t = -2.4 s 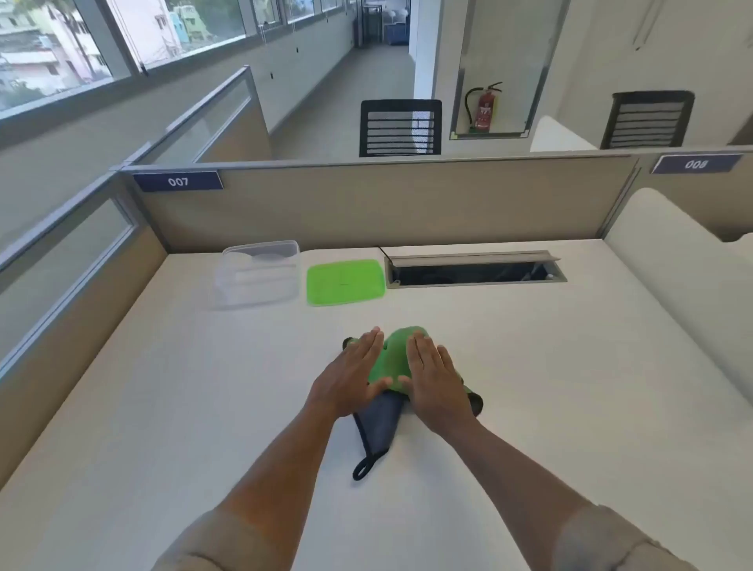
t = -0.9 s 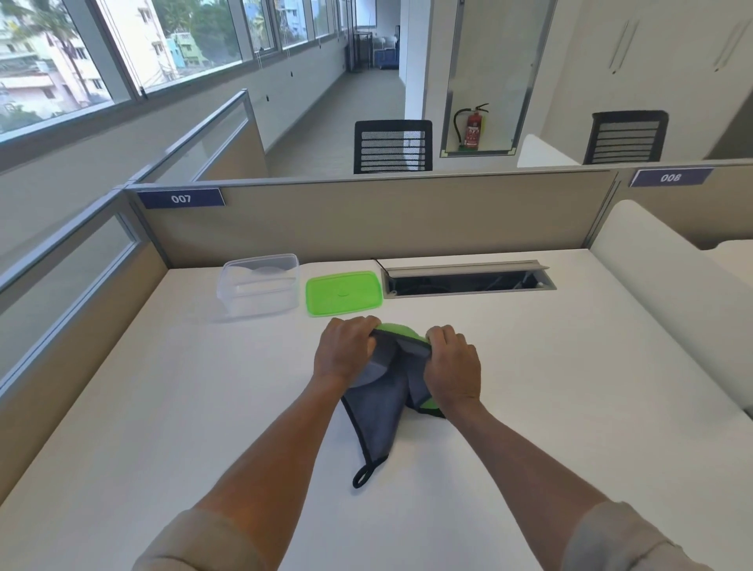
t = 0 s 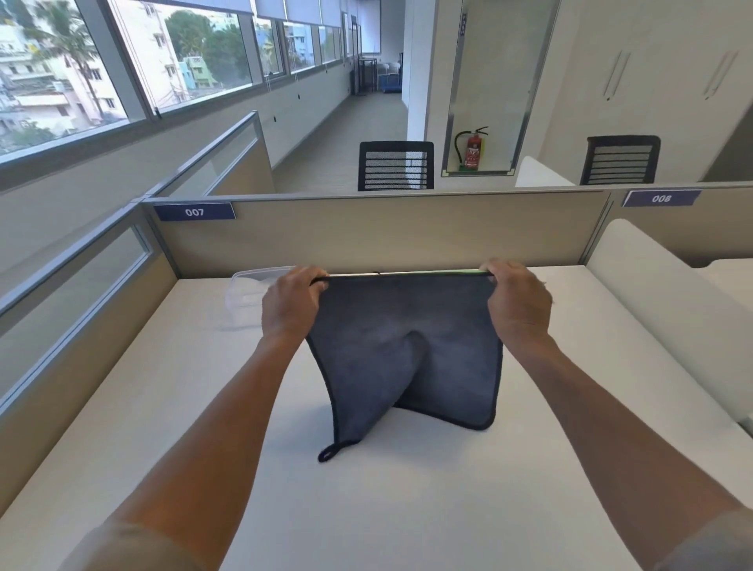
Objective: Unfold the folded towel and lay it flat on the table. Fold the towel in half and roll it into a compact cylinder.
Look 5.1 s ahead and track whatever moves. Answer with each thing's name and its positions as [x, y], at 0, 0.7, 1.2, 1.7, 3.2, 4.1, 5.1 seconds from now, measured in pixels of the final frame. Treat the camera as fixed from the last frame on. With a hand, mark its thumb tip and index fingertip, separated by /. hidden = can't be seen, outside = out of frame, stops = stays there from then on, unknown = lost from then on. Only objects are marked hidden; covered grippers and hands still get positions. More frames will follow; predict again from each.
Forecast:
green and grey towel: [404, 351] [411, 353] [406, 383] [407, 396] [404, 396] [401, 397] [435, 387]
left hand: [322, 283]/[325, 279] [324, 267]/[329, 260] [328, 341]/[335, 336] [325, 438]/[337, 435] [324, 371]/[315, 358] [325, 367]/[320, 367] [397, 327]/[394, 324]
right hand: [509, 286]/[489, 273] [506, 264]/[497, 263] [506, 346]/[490, 339] [522, 438]/[500, 432] [302, 447]/[331, 428] [307, 483]/[315, 455] [411, 399]/[406, 397]

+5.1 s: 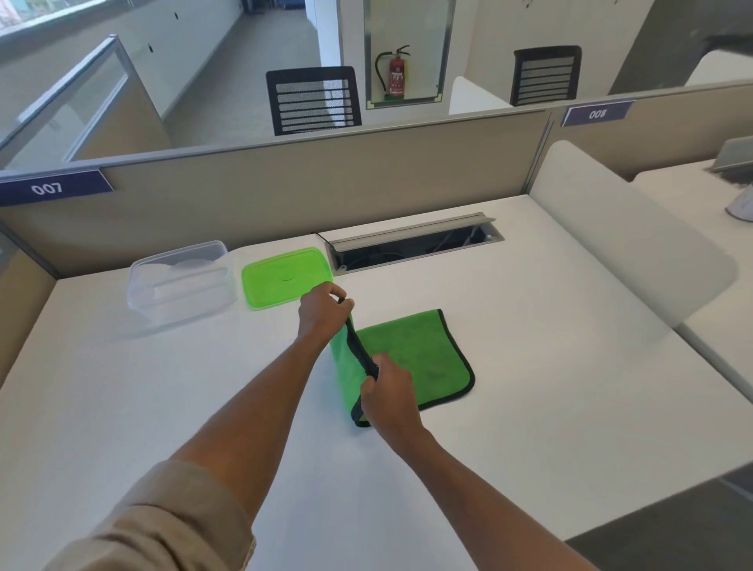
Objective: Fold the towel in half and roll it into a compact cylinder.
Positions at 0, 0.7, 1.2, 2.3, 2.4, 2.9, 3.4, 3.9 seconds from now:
green and grey towel: [406, 363] [428, 356] [428, 361] [417, 356] stops
left hand: [352, 301]/[347, 298] [432, 296]/[426, 290] [442, 326]/[440, 312] [418, 368]/[395, 339] [418, 369]/[395, 340] [419, 408]/[404, 378] [394, 401]/[401, 391] [393, 403]/[402, 389]
right hand: [383, 384]/[377, 383] [478, 369]/[470, 361] [467, 377]/[475, 370] [425, 370]/[424, 342] [427, 370]/[427, 342] [448, 387]/[441, 358] [457, 399]/[446, 377] [466, 390]/[451, 382]

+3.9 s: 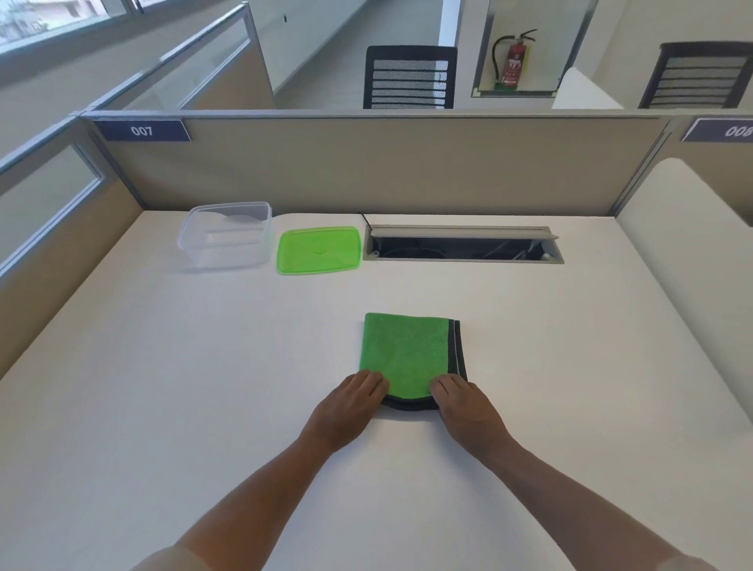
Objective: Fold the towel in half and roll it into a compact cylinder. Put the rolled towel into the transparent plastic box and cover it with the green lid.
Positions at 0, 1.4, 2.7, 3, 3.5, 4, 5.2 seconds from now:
green and grey towel: [412, 359] [413, 338] [410, 333] [407, 336] [402, 351] [402, 358] [242, 252]
left hand: [369, 400]/[383, 389] [381, 360]/[386, 352] [373, 319]/[364, 338] [366, 319]/[369, 332] [356, 337]/[362, 346] [356, 348]/[359, 358] [194, 234]/[178, 251]
right hand: [451, 412]/[437, 399] [447, 355]/[448, 348] [442, 320]/[465, 325] [436, 325]/[454, 340] [433, 341]/[445, 354] [440, 345]/[443, 343] [270, 239]/[282, 241]

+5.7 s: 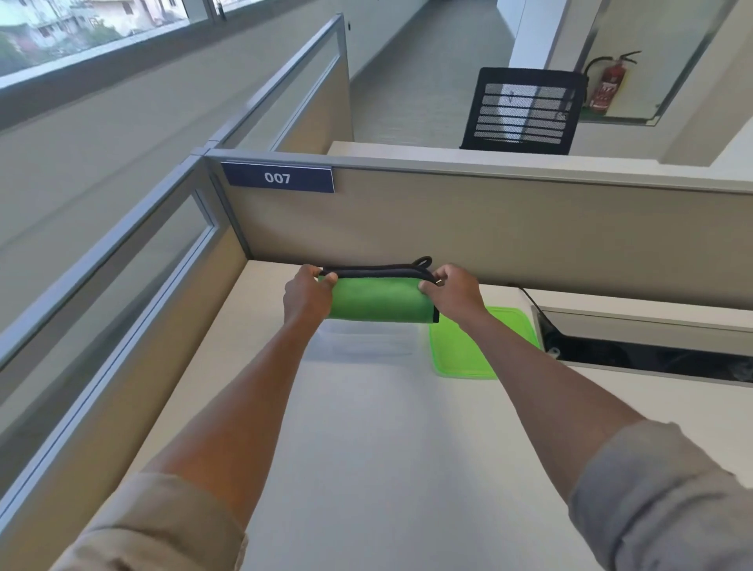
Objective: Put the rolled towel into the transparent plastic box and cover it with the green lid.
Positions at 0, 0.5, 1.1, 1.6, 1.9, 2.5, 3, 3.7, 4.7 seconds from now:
green and grey towel: [379, 294] [378, 297] [373, 311] [370, 312] [377, 312] [372, 315] stops
green plastic lid: [476, 346] [476, 346] [476, 346] [476, 346] [476, 346] [482, 342] [490, 348] [474, 319] [371, 303]
left hand: [329, 273]/[317, 273] [332, 279]/[322, 279] [323, 303]/[331, 291] [369, 317]/[364, 320] [388, 314]/[376, 308] [441, 402]/[455, 394] [444, 380]/[462, 378] [426, 322]/[410, 299] [335, 303]/[314, 286]
right hand: [420, 284]/[431, 285] [413, 287]/[422, 283] [420, 308]/[414, 290] [406, 312]/[400, 317] [422, 305]/[414, 297] [545, 383]/[524, 367] [570, 388]/[558, 373] [558, 311]/[568, 297] [406, 305]/[421, 281]

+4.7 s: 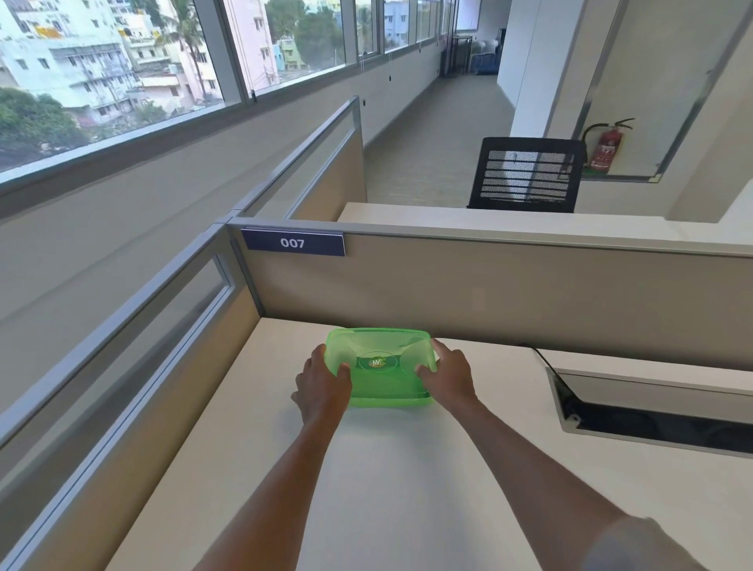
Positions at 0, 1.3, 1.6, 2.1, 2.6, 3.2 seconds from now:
left hand: [343, 366]/[323, 348] [338, 370]/[325, 341] [336, 370]/[325, 340] [325, 368]/[323, 341] [329, 365]/[320, 339] [379, 369]/[367, 340]
right hand: [415, 368]/[430, 343] [423, 364]/[435, 340] [423, 365]/[435, 340] [424, 364]/[434, 341] [428, 366]/[444, 348] [393, 371]/[401, 348]

